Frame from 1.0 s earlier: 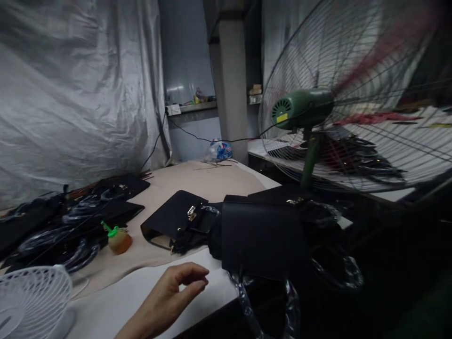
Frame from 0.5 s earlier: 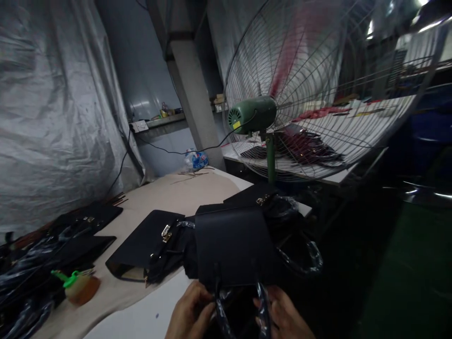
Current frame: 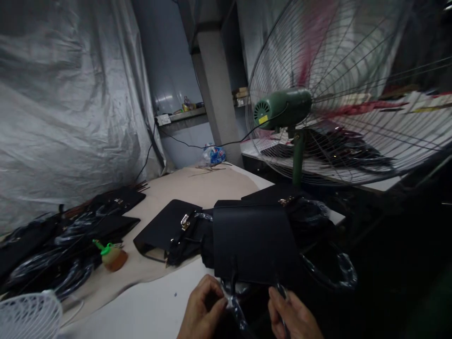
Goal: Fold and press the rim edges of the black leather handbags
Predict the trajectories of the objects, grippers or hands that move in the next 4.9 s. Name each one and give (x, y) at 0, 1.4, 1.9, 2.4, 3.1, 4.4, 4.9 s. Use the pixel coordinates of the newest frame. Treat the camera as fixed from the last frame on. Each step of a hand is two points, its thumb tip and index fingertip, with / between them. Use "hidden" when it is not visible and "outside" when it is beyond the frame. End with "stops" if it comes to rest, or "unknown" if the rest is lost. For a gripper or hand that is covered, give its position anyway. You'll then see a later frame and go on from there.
black leather handbag: (253, 245) (146, 330) outside outside outside outside outside
left hand: (228, 296)/(222, 301) outside outside outside outside/(15, 336) outside/(27, 326) outside/(55, 291)

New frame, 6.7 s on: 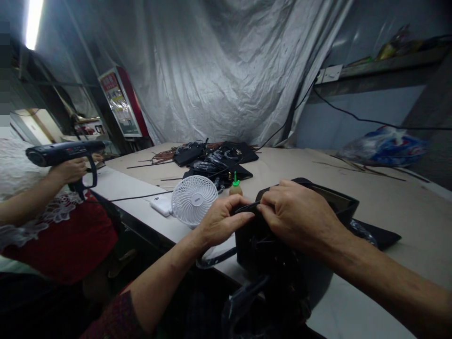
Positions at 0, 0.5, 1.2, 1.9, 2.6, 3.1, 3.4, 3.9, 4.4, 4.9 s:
black leather handbag: (282, 256) (287, 254) (297, 254) (294, 249) (297, 244) (294, 245) (292, 242) (294, 245) (296, 244) (282, 241)
left hand: (253, 216)/(254, 211) (254, 206)/(253, 213) (256, 208)/(254, 214) (280, 201)/(282, 204) (284, 205)/(283, 205) (314, 200)/(305, 197) (309, 196)/(300, 194) (315, 199)/(320, 197) (329, 198)/(319, 194) (294, 185)/(290, 187)
right hand: (263, 203)/(268, 214) (276, 205)/(278, 213) (296, 199)/(292, 193) (308, 197)/(301, 197) (324, 193)/(314, 196) (325, 189)/(315, 195) (340, 196)/(330, 188) (339, 190)/(334, 195) (342, 187)/(329, 187) (390, 231)/(374, 221)

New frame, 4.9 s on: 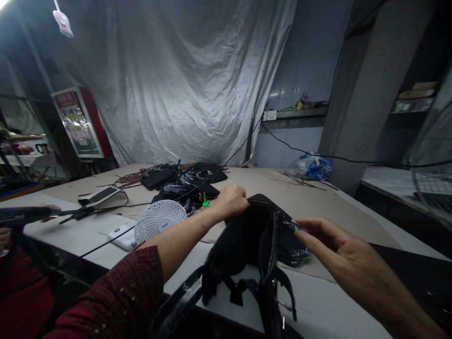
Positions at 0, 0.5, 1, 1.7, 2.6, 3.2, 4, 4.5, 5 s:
black leather handbag: (242, 256) (252, 273) (275, 273) (270, 270) (276, 263) (275, 256) stops
left hand: (246, 205)/(245, 206) (240, 206)/(238, 206) (273, 220)/(290, 226) (283, 221)/(283, 219) (288, 215)/(282, 214) (258, 205)/(264, 203) (263, 204)/(257, 204) stops
right hand: (296, 234)/(293, 227) (305, 318)/(319, 260) (337, 279)/(322, 259) (324, 256)/(328, 242) (320, 226)/(319, 226) (303, 215)/(303, 221) (303, 214)/(304, 222) (303, 215)/(306, 223) (278, 207)/(280, 212)

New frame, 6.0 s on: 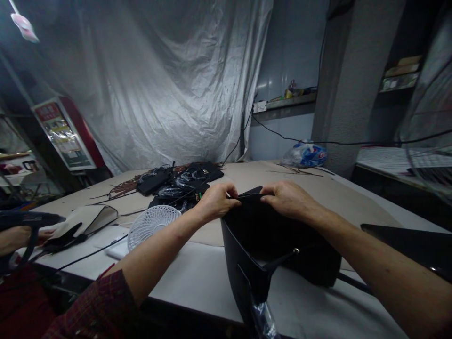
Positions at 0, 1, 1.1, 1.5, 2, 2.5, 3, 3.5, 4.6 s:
black leather handbag: (275, 252) (275, 253) (277, 253) (275, 256) (275, 258) (282, 265) (286, 255) (290, 245) (273, 268)
left hand: (239, 204)/(237, 200) (239, 200)/(236, 201) (239, 200)/(236, 201) (236, 204)/(234, 195) (231, 205)/(231, 204) (240, 199)/(236, 203) (217, 218)/(220, 211) (231, 232)/(227, 226) (230, 235)/(230, 233)
right hand: (263, 198)/(261, 201) (253, 199)/(250, 199) (252, 199)/(248, 199) (246, 198)/(244, 200) (238, 199)/(235, 201) (243, 202)/(238, 205) unknown

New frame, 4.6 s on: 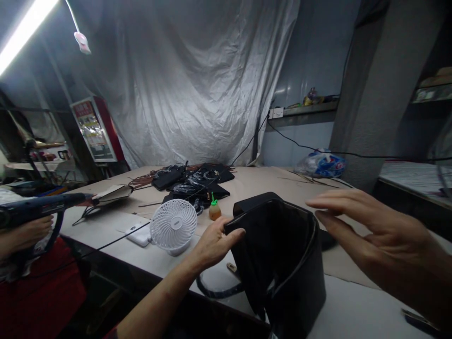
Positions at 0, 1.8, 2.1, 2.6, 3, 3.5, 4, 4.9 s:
black leather handbag: (279, 264) (295, 266) (295, 261) (295, 268) (297, 272) (295, 271) (298, 270) (295, 263)
right hand: (319, 217)/(307, 207) (307, 236)/(305, 231) (295, 219)/(298, 216) (282, 218)/(282, 215) (291, 219)/(292, 218) (290, 212)/(296, 220) stops

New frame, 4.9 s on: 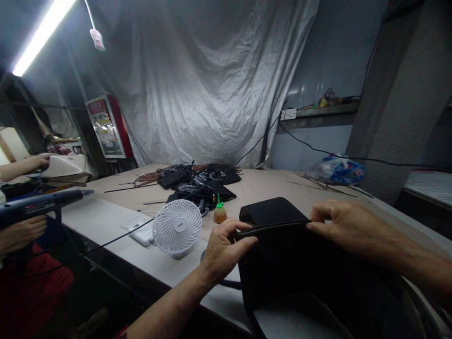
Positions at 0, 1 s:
black leather handbag: (318, 284) (330, 295)

